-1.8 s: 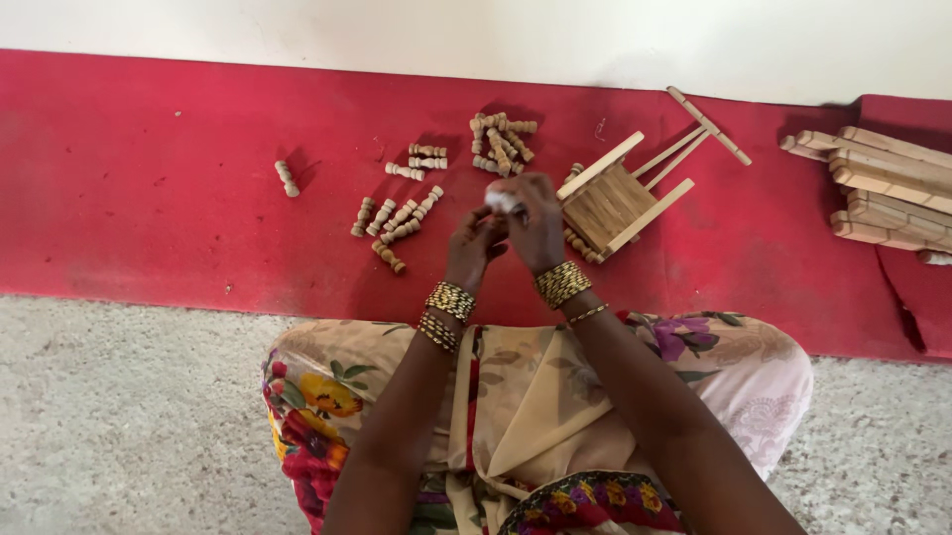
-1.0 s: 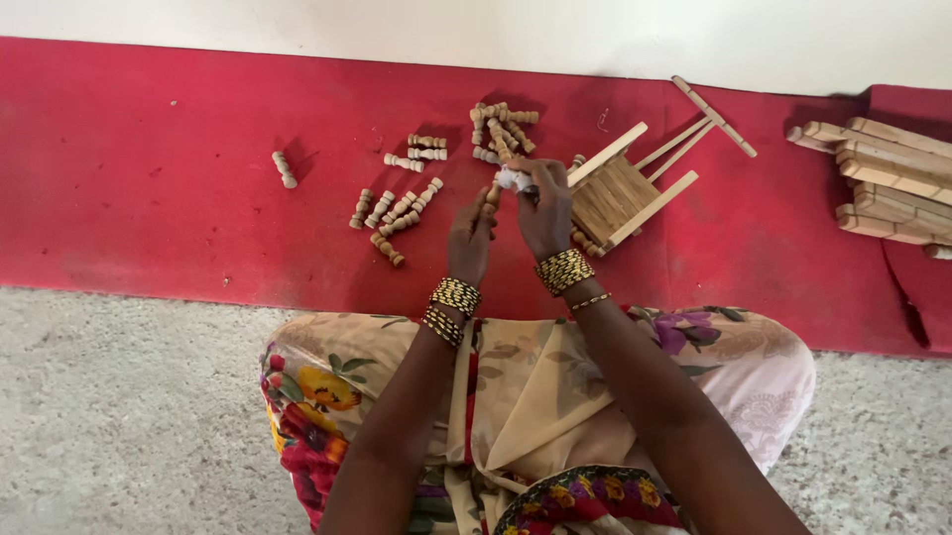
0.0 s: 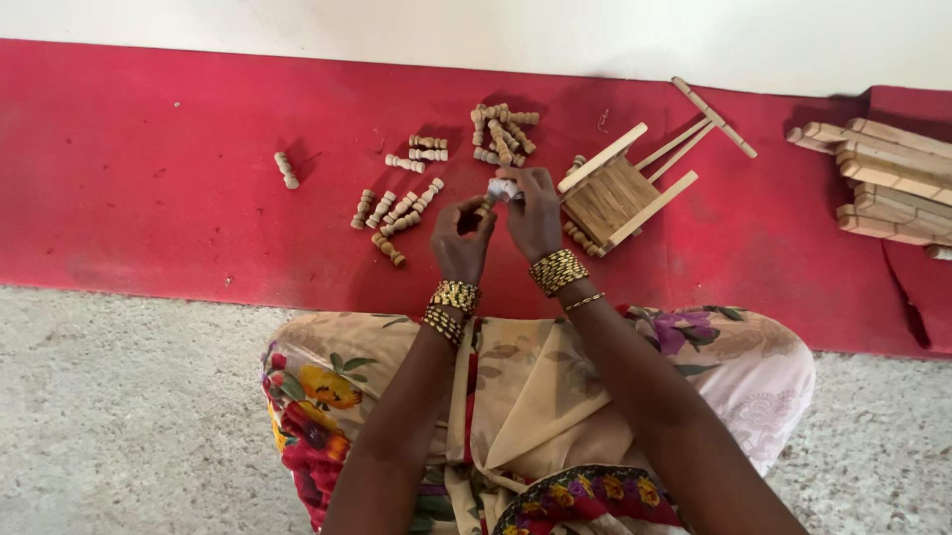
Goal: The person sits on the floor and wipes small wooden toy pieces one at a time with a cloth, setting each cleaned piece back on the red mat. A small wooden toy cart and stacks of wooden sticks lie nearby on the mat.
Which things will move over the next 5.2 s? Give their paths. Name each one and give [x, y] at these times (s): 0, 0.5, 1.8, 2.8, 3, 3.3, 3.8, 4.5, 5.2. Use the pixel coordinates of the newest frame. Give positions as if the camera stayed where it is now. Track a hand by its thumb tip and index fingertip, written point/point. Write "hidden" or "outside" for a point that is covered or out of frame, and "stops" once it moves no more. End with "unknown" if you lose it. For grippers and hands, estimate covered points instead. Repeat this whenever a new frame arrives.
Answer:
small white cloth: [503, 189] [491, 198] [491, 198] [484, 211] [486, 207] [491, 212] [508, 195] [495, 205] [501, 193]
small turned wooden spindle: [485, 208] [488, 224] [482, 224] [466, 200] [484, 196] [485, 193] [492, 205] [481, 212] [484, 205]
left hand: [489, 214]/[476, 200] [469, 207]/[486, 213] [469, 214]/[481, 214] [468, 207]/[482, 210] [467, 209]/[487, 213] [494, 218]/[495, 212] [483, 205]/[496, 196] [488, 212]/[478, 205] [486, 210]/[484, 190]
right hand: [505, 192]/[499, 175] [492, 201]/[488, 182] [495, 203]/[488, 181] [487, 217]/[477, 198] [489, 207]/[480, 191] [504, 215]/[491, 197] [511, 198]/[506, 179] [498, 205]/[493, 190] [500, 193]/[499, 177]

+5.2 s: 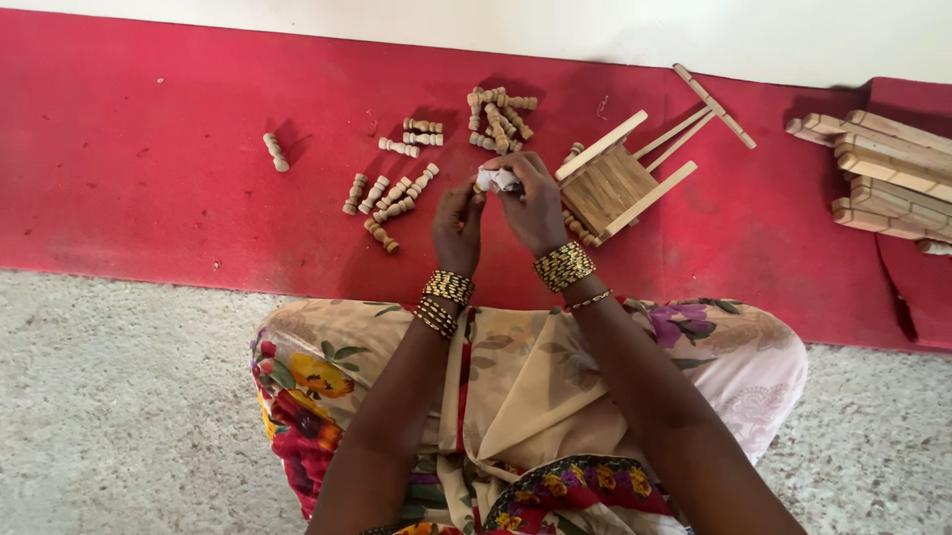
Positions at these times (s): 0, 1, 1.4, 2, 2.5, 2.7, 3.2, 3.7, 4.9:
small white cloth: [497, 180] [504, 178] [497, 184] [511, 158] [490, 159] [486, 170] [474, 196] [526, 173] [492, 204]
small turned wooden spindle: [479, 192] [484, 186] [473, 180] [489, 165] [485, 94] stops
small turned wooden spindle: [422, 180] [422, 180] [422, 180] [422, 180] [422, 180] [422, 180] [460, 205] [493, 199] [468, 187]
left hand: [482, 198]/[479, 177] [485, 193]/[482, 177] [472, 189]/[475, 178] [481, 165]/[488, 154] [430, 177]/[421, 163] [407, 197]/[409, 177] [456, 187]/[469, 188] [493, 184]/[502, 189] [466, 185]/[478, 184]
right hand: [496, 180]/[495, 163] [504, 179]/[501, 166] [493, 182]/[493, 168] [496, 162]/[494, 141] [476, 159]/[477, 132] [425, 178]/[410, 150] [476, 197]/[465, 183] [516, 174]/[522, 160] [483, 212]/[486, 188]

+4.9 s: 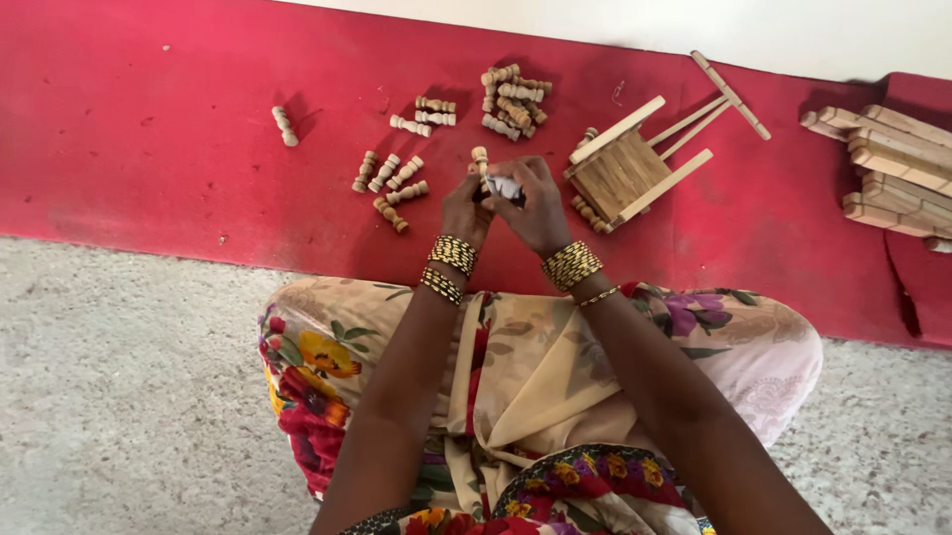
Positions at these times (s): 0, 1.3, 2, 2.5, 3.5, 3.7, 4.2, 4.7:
small white cloth: [503, 187] [513, 168] [524, 161] [494, 196] [515, 165] [514, 168] [497, 198] [519, 179]
small turned wooden spindle: [482, 168] [499, 179] [504, 178] [480, 166] [502, 188] [497, 182] [488, 173] [493, 172]
left hand: [475, 168]/[487, 168] [489, 174]/[496, 178] [499, 178]/[503, 182] [474, 169]/[485, 170] [498, 173]/[508, 183] [489, 175]/[507, 180] [473, 178]/[481, 166] [488, 182]/[485, 174]
right hand: [493, 196]/[498, 171] [507, 174]/[508, 156] [518, 167]/[521, 149] [496, 198]/[487, 183] [513, 166]/[512, 146] [511, 172]/[507, 155] [500, 201]/[484, 185] [505, 183]/[508, 168]

